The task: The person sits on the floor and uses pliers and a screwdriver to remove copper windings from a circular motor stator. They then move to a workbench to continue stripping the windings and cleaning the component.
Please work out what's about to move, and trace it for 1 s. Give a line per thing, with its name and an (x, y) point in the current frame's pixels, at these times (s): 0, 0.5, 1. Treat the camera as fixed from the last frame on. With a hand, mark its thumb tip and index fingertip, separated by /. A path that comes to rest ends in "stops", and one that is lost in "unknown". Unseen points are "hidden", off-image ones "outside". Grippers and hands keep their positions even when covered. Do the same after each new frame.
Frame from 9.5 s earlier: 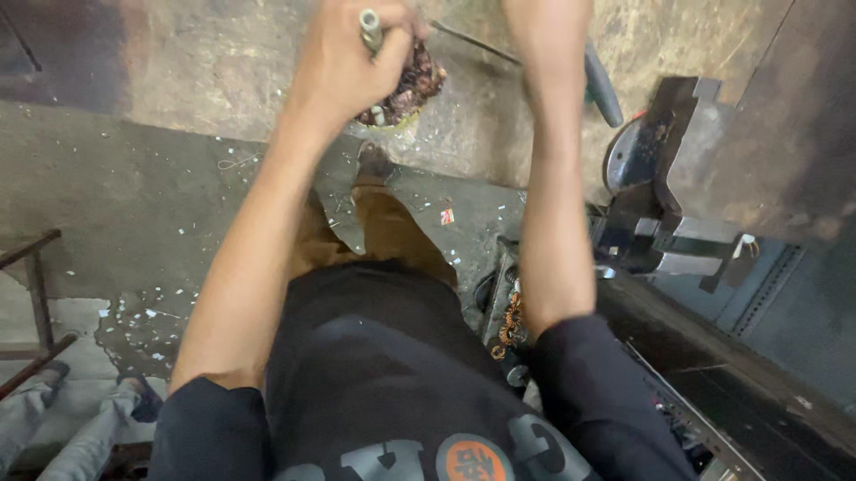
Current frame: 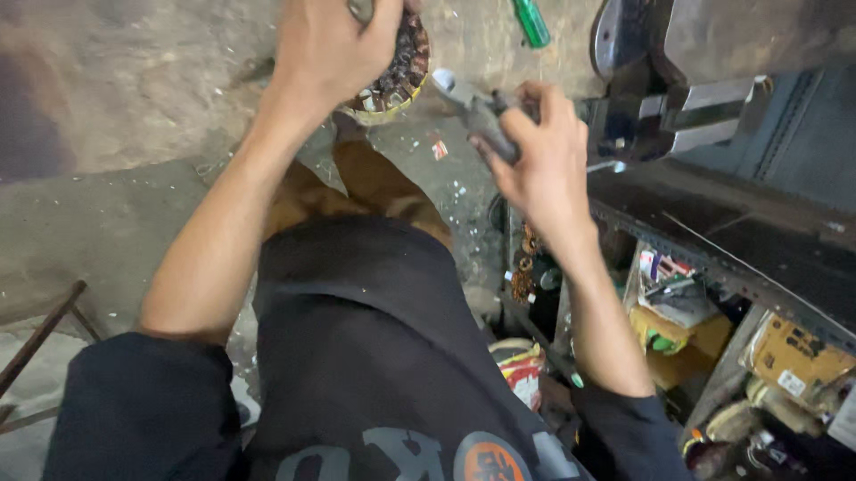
right hand: (481, 142)/(506, 122) (511, 161)/(507, 124) (466, 145)/(486, 133)

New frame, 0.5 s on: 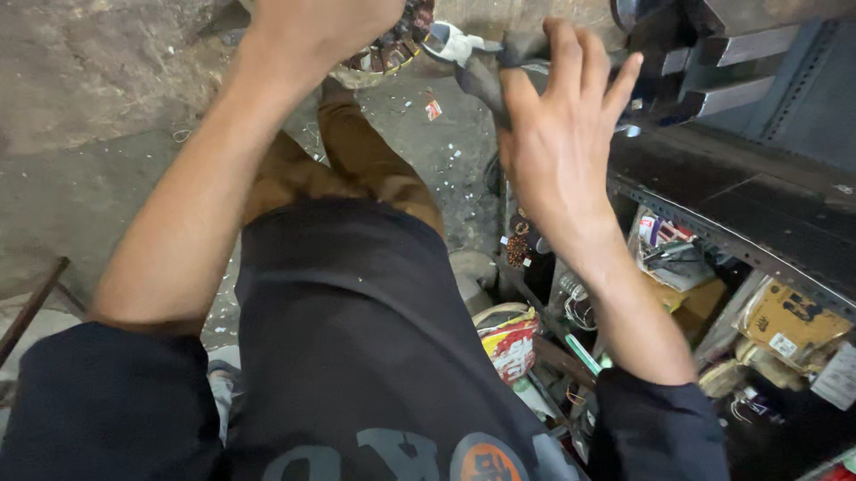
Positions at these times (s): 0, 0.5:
grey-handled cutting pliers: (492, 67) (479, 85)
right hand: (518, 128)/(515, 86) (468, 112)/(491, 97)

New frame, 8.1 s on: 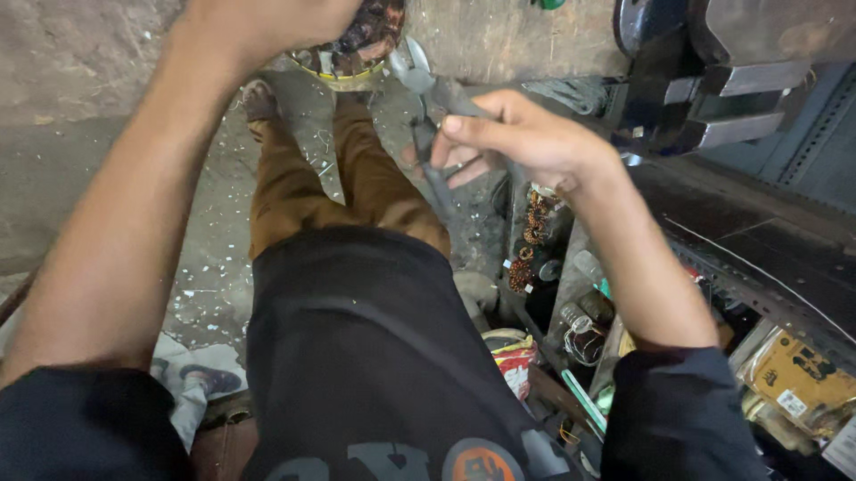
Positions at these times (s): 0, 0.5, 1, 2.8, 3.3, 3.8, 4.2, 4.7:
round motor stator with copper windings and shaft: hidden hidden hidden hidden hidden (350, 25) (288, 29) (68, 208)
grey-handled cutting pliers: (444, 118) (459, 120) (457, 120) (427, 124) (419, 98) (424, 117) (435, 33) outside
right hand: (453, 127)/(442, 152) (476, 127)/(463, 152) (477, 126)/(461, 156) (415, 147)/(433, 153) (410, 118)/(441, 104) (416, 129)/(440, 110) (430, 66)/(455, 37) outside

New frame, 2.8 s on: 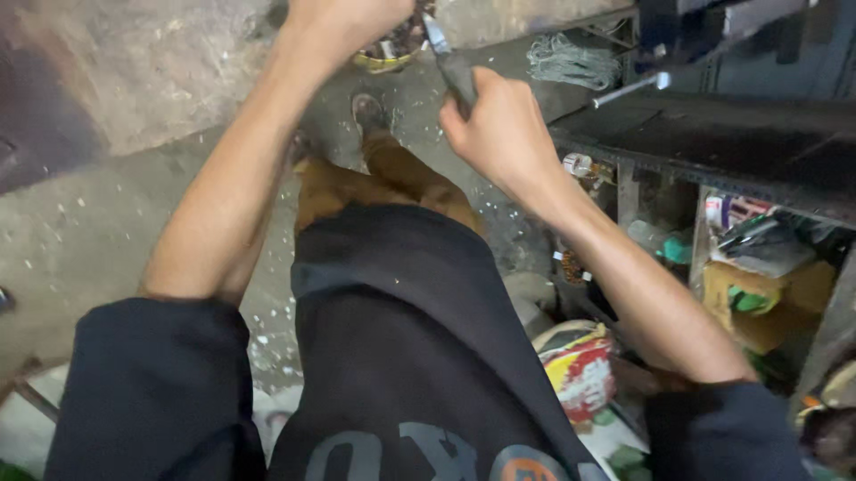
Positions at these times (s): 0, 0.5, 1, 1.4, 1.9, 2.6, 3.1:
round motor stator with copper windings and shaft: hidden hidden (370, 12) (326, 10) (189, 180) (226, 341) (256, 338)
grey-handled cutting pliers: (455, 69) (442, 56) (451, 62) outside outside outside outside
right hand: (448, 99)/(464, 103) (436, 84)/(462, 60) (445, 85)/(464, 55) (449, 9)/outside outside outside (472, 131)/(467, 126)

